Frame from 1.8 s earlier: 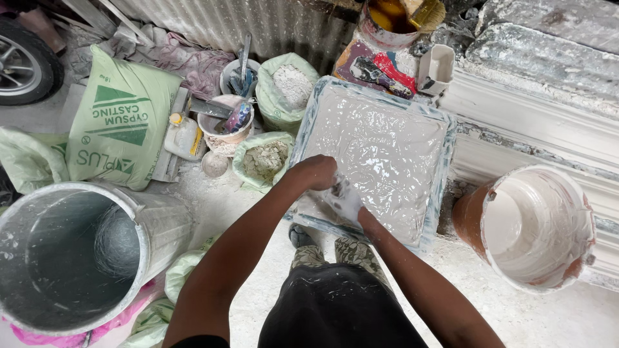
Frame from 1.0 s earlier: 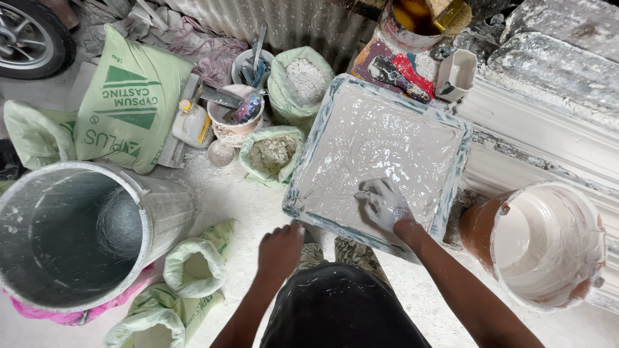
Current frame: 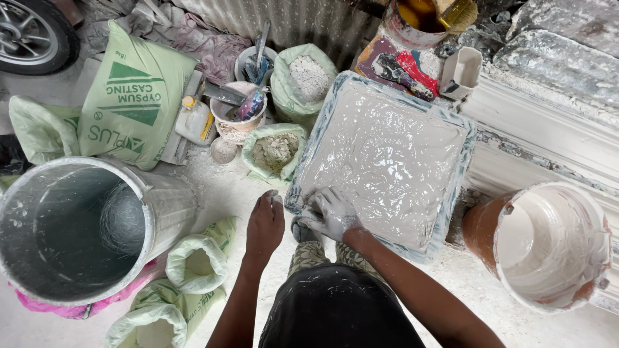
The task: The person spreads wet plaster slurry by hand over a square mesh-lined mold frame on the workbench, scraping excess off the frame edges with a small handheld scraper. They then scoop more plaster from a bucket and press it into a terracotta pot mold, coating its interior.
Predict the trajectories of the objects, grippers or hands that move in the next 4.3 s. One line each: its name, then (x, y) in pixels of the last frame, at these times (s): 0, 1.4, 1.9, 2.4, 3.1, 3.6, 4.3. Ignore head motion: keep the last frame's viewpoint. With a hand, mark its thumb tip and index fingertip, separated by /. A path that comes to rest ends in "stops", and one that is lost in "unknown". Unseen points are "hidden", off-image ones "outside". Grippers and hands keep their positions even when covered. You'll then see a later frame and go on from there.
left hand: (278, 201)/(274, 191) (299, 214)/(292, 205) (298, 216)/(291, 207) (296, 212)/(290, 205) (300, 207)/(293, 197) (313, 195)/(306, 180) (404, 190)/(397, 168)
right hand: (307, 223)/(316, 198) (336, 190)/(344, 183) (317, 220)/(315, 192) (330, 189)/(339, 161) (338, 143)/(350, 119) (377, 177)/(395, 155) (426, 186)/(417, 181)

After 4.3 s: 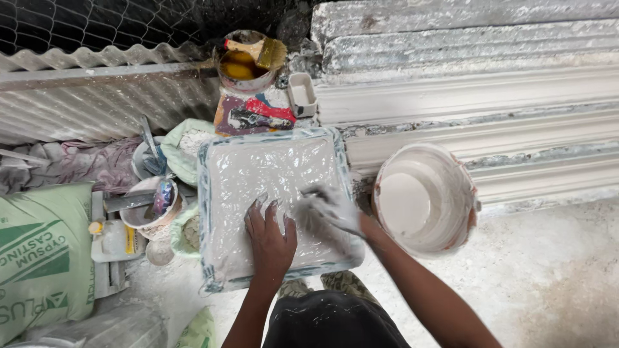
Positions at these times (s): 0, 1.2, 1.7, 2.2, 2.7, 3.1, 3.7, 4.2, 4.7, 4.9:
left hand: (289, 219)/(274, 204) (376, 192)/(365, 189) (374, 192)/(362, 185) (372, 192)/(356, 183) stops
right hand: (314, 201)/(309, 198) (375, 212)/(380, 206) (393, 213)/(395, 209) (388, 217)/(387, 212) (391, 227)/(388, 218) (380, 226)/(375, 212) (399, 224)/(388, 195) (380, 206)/(379, 201) (387, 199)/(387, 195) (373, 215)/(374, 210)

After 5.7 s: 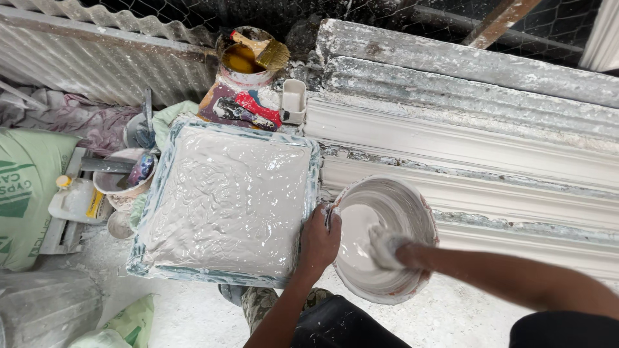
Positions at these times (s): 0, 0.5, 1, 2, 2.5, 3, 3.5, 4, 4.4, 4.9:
plaster-coated terracotta-colored bucket: (383, 238) (383, 239) (382, 239) (376, 233) (385, 228) (235, 182) (158, 185) (149, 183) (139, 188) (135, 192)
left hand: (336, 215)/(328, 205) (334, 214)/(323, 204) (334, 212)/(324, 200) (354, 191)/(343, 189) (342, 187)/(338, 178) (167, 155)/(166, 152) (85, 167)/(80, 170) (77, 170)/(71, 174) (62, 180)/(60, 181) (65, 191)/(62, 192)
right hand: (377, 252)/(382, 250) (355, 209)/(355, 212) (362, 224)/(364, 223) (428, 252)/(431, 262) (452, 239)/(450, 244) (307, 190)/(307, 192) (229, 187)/(234, 190) (221, 187)/(228, 191) (212, 193)/(218, 193) (208, 197)/(213, 197)

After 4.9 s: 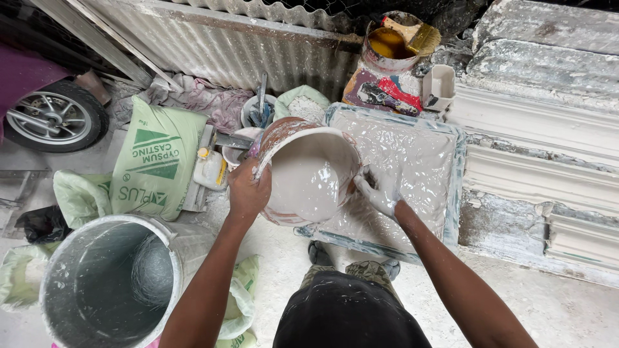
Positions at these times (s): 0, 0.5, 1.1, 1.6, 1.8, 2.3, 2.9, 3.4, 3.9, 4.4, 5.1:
plaster-coated terracotta-colored bucket: (306, 170) (305, 169) (315, 150) (322, 128) (322, 118) (327, 93) (351, 78) (387, 82) (421, 90) (437, 99) (452, 119)
left hand: (267, 165)/(264, 166) (267, 164)/(265, 165) (278, 144)/(274, 145) (287, 119)/(282, 120) (288, 108)/(284, 109) (294, 81)/(290, 84) (317, 64)/(314, 64) (361, 66)/(356, 67) (405, 74)/(401, 75) (423, 90)/(418, 91) (436, 113)/(430, 117)
right hand: (357, 179)/(359, 180) (355, 178)/(358, 179) (363, 160)/(366, 160) (367, 137)/(371, 137) (366, 128)/(370, 128) (370, 105)/(372, 104) (389, 94)/(391, 94) (430, 100)/(431, 100) (469, 103)/(469, 103) (487, 115)/(487, 115) (494, 138)/(493, 137)

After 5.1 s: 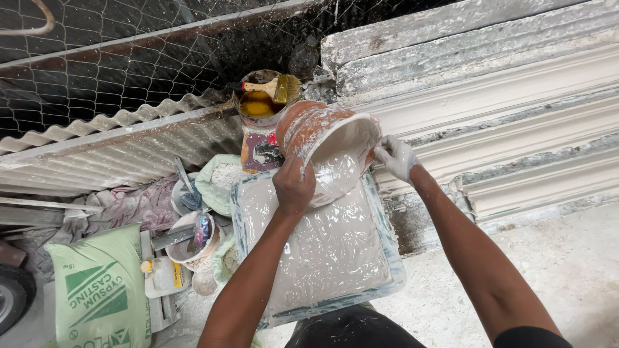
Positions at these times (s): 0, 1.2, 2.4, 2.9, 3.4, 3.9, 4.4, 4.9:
plaster-coated terracotta-colored bucket: (329, 153) (362, 216) (338, 237) (313, 246) (278, 267) (281, 253) (309, 199) (285, 212)
left hand: (307, 161)/(303, 167) (343, 246)/(337, 250) (333, 288)/(329, 297) (314, 313)/(312, 322) outside (294, 332)/(296, 338) (316, 272)/(315, 280) (249, 233)/(247, 239)
right hand: (374, 148)/(374, 146) (410, 224)/(410, 219) (381, 241)/(376, 227) (362, 254)/(355, 240) (332, 264)/(322, 259) (332, 248)/(321, 238) (349, 208)/(341, 203) (318, 203)/(311, 211)

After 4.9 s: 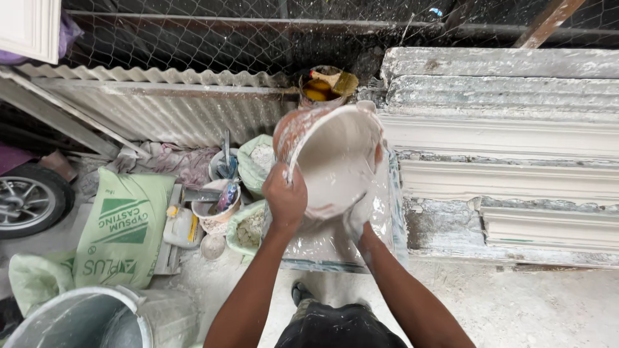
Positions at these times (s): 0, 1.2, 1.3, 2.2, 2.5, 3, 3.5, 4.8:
plaster-coated terracotta-colored bucket: (329, 159) (318, 178) (315, 174) (316, 178) (314, 176) (333, 145) (328, 165) (275, 160)
left hand: (295, 167)/(292, 172) (282, 174)/(281, 166) (282, 168)/(281, 166) (293, 180)/(291, 174) (284, 171)/(282, 168) (332, 191)/(323, 194) (302, 187)/(296, 192) (255, 177)/(251, 183)
right hand: (350, 179)/(340, 187) (309, 184)/(311, 165) (299, 187)/(302, 171) (312, 165)/(312, 156) (295, 198)/(289, 189) (311, 191)/(302, 188) (337, 170)/(323, 164) (343, 183)/(349, 179)

